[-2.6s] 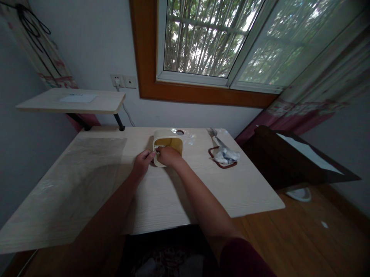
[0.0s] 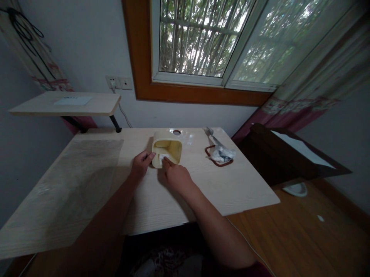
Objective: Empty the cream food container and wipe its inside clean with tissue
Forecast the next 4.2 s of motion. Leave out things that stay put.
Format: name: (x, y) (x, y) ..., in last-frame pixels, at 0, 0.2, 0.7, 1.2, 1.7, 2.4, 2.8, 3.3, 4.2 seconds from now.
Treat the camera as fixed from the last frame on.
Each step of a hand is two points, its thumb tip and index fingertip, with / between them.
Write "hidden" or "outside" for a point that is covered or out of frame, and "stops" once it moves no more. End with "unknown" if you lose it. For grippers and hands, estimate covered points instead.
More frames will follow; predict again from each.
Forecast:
white tissue wad: (162, 158) (162, 158) (166, 158) (155, 161) (156, 160) (157, 152) (157, 153) (159, 152) hidden
right hand: (166, 171)/(164, 160) (166, 171)/(163, 160) (168, 172)/(165, 160) (163, 174)/(158, 160) (162, 169)/(160, 162) (155, 156)/(157, 155) (158, 155)/(161, 156) (159, 156)/(164, 154) (159, 158)/(163, 157)

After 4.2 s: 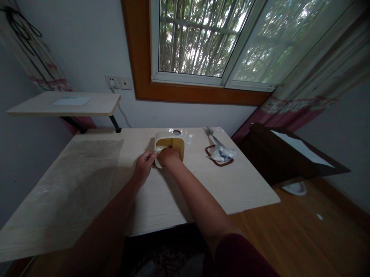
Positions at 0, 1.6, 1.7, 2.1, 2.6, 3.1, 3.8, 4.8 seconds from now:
white tissue wad: hidden (152, 159) (152, 160) (155, 160) (159, 159) (161, 159) (154, 158) (167, 157)
right hand: (159, 158)/(163, 157) (157, 166)/(155, 163) (158, 169)/(154, 165) (162, 174)/(159, 163) (161, 177)/(160, 161) (161, 174)/(161, 161) (158, 170)/(155, 158) (163, 173)/(165, 160)

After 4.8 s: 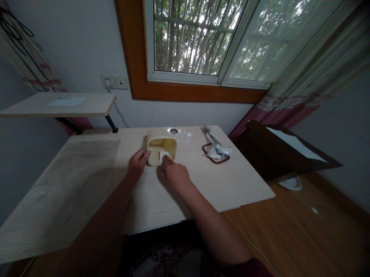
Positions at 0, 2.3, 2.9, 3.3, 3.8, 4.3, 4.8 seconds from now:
white tissue wad: (164, 155) hidden hidden hidden (153, 148) (151, 148) (150, 156)

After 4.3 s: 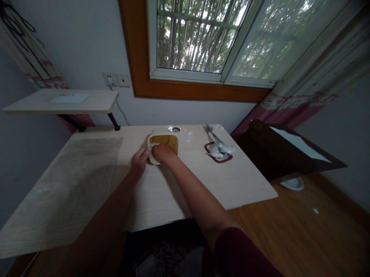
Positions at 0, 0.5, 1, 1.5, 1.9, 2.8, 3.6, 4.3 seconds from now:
white tissue wad: (153, 146) (152, 154) (166, 155) (165, 153) stops
right hand: (152, 152)/(155, 153) (154, 165)/(155, 163) (165, 165)/(166, 158) (169, 163)/(166, 157) (169, 162)/(166, 155) stops

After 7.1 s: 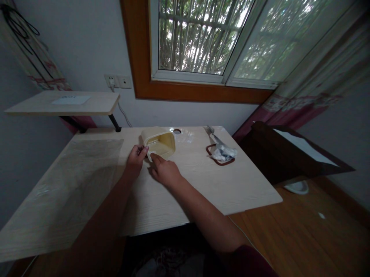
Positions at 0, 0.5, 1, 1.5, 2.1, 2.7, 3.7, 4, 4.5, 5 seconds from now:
white tissue wad: (150, 155) (155, 152) (165, 150) (161, 149) stops
left hand: (147, 148)/(145, 150) (148, 144)/(147, 148) (148, 142)/(147, 145) (144, 139)/(144, 143) (147, 146)/(141, 147) (145, 148)/(139, 146) (143, 147)/(136, 147) (143, 147)/(136, 147) (144, 145)/(140, 148) (147, 144)/(145, 150)
right hand: (152, 169)/(151, 155) (155, 162)/(155, 154) (163, 159)/(163, 152) (165, 157)/(161, 150) stops

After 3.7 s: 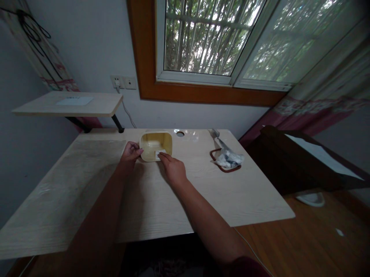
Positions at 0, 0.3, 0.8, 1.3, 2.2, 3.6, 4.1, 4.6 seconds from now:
cream square food container: (156, 146) (156, 146) (158, 145) (160, 145) (166, 146) (168, 147) stops
left hand: (143, 150)/(136, 149) (143, 150)/(136, 150) (144, 148)/(141, 151) (147, 147)/(146, 152) (153, 151)/(153, 156) (154, 151)/(155, 153) stops
right hand: (164, 163)/(158, 155) (165, 163)/(159, 155) (166, 162)/(160, 154) (164, 163)/(160, 154) (163, 158)/(164, 160) (157, 153)/(161, 152) (162, 155)/(166, 155) (162, 155)/(167, 151)

